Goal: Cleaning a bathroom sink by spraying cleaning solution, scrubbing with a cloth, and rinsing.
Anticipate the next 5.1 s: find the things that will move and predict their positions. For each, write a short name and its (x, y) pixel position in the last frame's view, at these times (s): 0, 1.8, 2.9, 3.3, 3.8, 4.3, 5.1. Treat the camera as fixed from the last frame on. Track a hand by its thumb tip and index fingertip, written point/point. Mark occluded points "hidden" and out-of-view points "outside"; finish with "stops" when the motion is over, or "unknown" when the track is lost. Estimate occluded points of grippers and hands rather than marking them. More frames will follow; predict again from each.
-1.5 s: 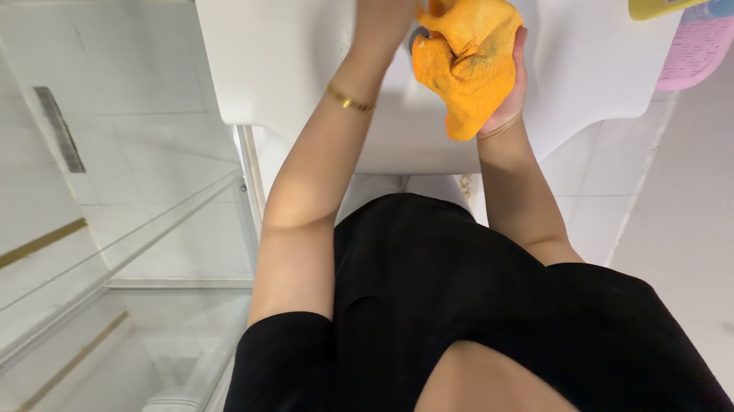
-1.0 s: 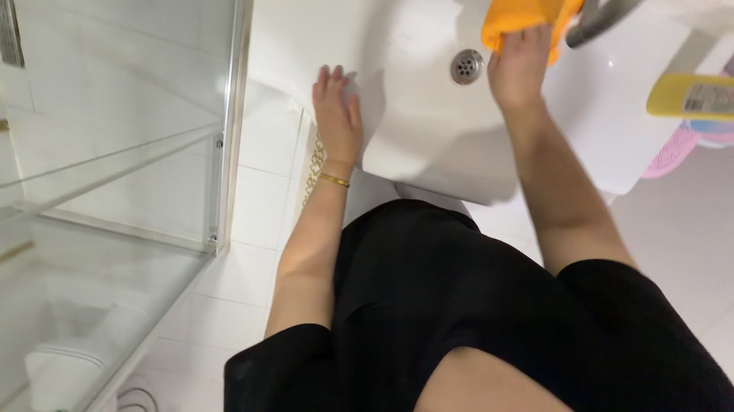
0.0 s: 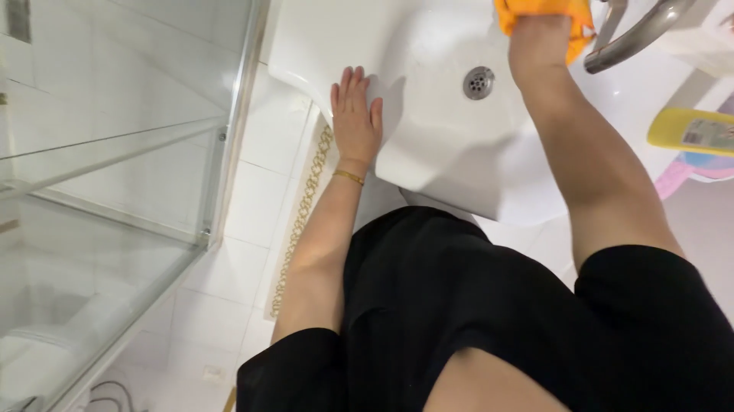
orange cleaning cloth: (548, 16) (530, 62) (560, 144) (598, 188) (544, 163) (534, 123) (551, 97)
left hand: (376, 93)/(367, 72) (363, 104)/(362, 85) (373, 125)/(372, 103) (408, 125)/(406, 103) (407, 126)/(403, 103) (406, 125)/(402, 102) (396, 120)/(393, 94)
right hand: (537, 33)/(539, 28) (614, 12)/(599, 16) (610, 170)/(588, 150) (636, 200)/(628, 187) (499, 150)/(515, 128) (484, 102)/(494, 98) (501, 101)/(519, 73)

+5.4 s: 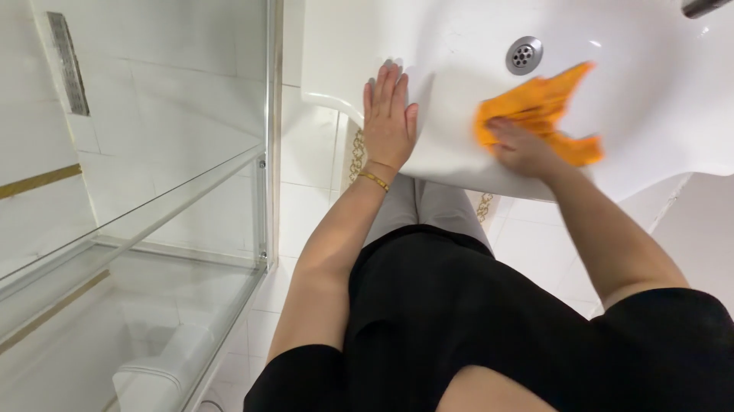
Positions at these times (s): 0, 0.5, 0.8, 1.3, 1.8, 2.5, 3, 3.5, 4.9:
orange cleaning cloth: (537, 111) outside (628, 39) (594, 57) (455, 106) (523, 71) outside stops
left hand: (413, 102)/(402, 75) (411, 104)/(394, 71) (415, 99)/(399, 66) (409, 100)/(394, 66) (408, 105)/(398, 72) (407, 103)/(399, 71) (561, 195)/(562, 163) (713, 248)/outside outside
right hand: (497, 149)/(488, 128) outside (499, 3)/outside (551, 62)/(570, 31) (414, 153)/(417, 128) (485, 99)/(493, 74) (638, 231)/(643, 221) outside outside

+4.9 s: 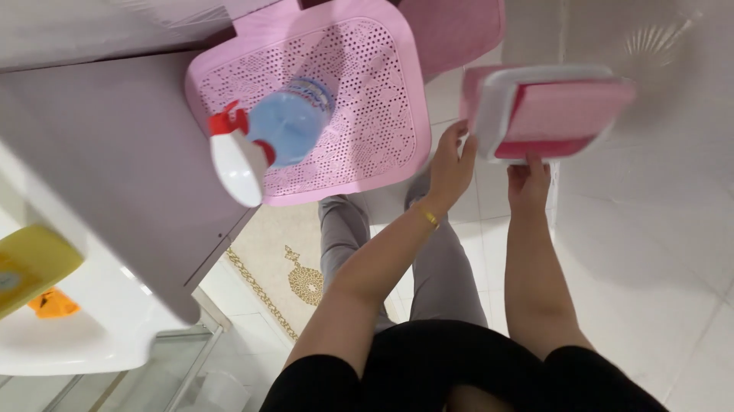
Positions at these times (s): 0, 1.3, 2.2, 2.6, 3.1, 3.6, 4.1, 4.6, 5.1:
small pink swing-top bin with white rim: (541, 112) (270, 249) stops
pink hinged container lid: (453, 32) (442, 12) (472, 15) (414, 124) (414, 124) hidden hidden hidden hidden
left hand: (473, 138)/(465, 121) (450, 12)/(459, 10) (461, 30)/(465, 23) (415, 213)/(415, 205) (300, 338)/(306, 336) (233, 336)/(243, 331) (173, 330)/(184, 321) (99, 304)/(110, 291) (65, 268)/(72, 256)
right hand: (529, 150)/(532, 140) (466, 60)/(471, 51) (472, 59)/(471, 59) (474, 205)/(474, 214) (292, 319)/(296, 336) (92, 220)/(92, 229) (56, 167)/(49, 152) (49, 115)/(51, 112) unknown

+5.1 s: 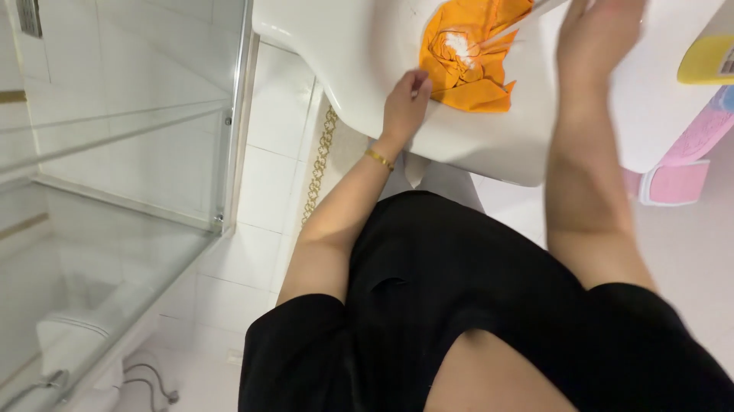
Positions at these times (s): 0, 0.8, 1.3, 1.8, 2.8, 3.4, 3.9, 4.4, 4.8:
orange cleaning cloth: (470, 55) (461, 20) (464, 9) (447, 25) (463, 57) (435, 30) (434, 61) (434, 61) (427, 39)
left hand: (428, 80)/(425, 73) (454, 15)/(452, 8) (462, 22)/(479, 22) outside (364, 15)/(364, 4) (333, 70)/(337, 54) (446, 29)/(450, 37) (468, 11)/(461, 15) (318, 38)/(320, 24)

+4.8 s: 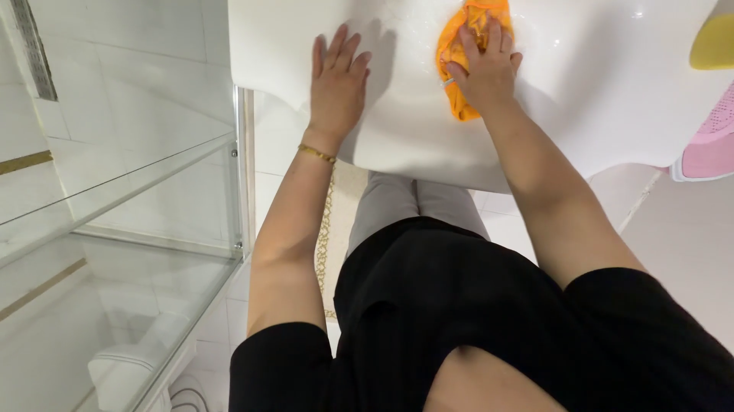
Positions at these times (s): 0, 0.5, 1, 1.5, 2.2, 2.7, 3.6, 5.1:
orange cleaning cloth: (473, 55) (440, 52) (409, 53) (508, 68) (402, 79) (367, 40) (410, 64) (300, 23)
left hand: (367, 71)/(367, 57) (358, 95)/(356, 79) (359, 90)/(360, 74) (358, 89)/(358, 75) (358, 94)/(356, 75) (363, 94)/(333, 52) (361, 90)/(328, 47) outside
right hand: (456, 67)/(467, 33) (425, 53)/(430, 50) (393, 75)/(389, 40) (480, 84)/(493, 55) (392, 108)/(392, 66) (349, 78)/(363, 29) (399, 70)/(406, 45) (302, 64)/(288, 42)

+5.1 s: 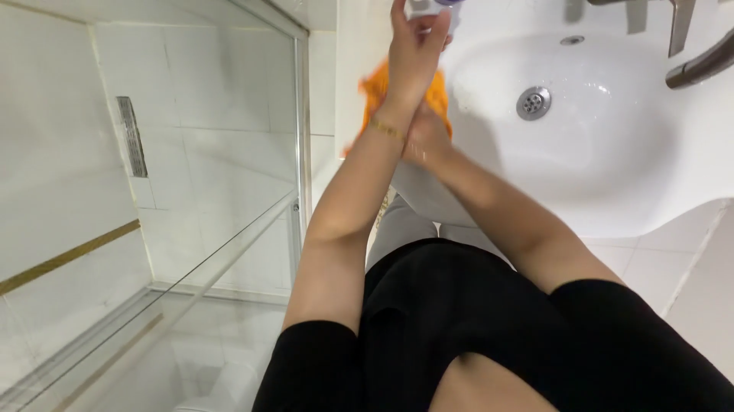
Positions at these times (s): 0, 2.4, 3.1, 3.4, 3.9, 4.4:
orange cleaning cloth: (396, 103) (561, 135) (517, 135) (515, 57) (470, 105) (442, 81)
toiletry holder cup: (431, 11) (415, 43) hidden hidden hidden hidden
left hand: (441, 14)/outside (412, 12)/(415, 26) (423, 124)/(409, 99) (422, 124)/(405, 100) (415, 123)/(396, 99) (417, 129)/(396, 104)
right hand: (394, 135)/(384, 118) (540, 145)/(550, 120) (497, 139)/(497, 121) (500, 65)/(494, 44) (451, 128)/(450, 93) (448, 45)/(453, 43)

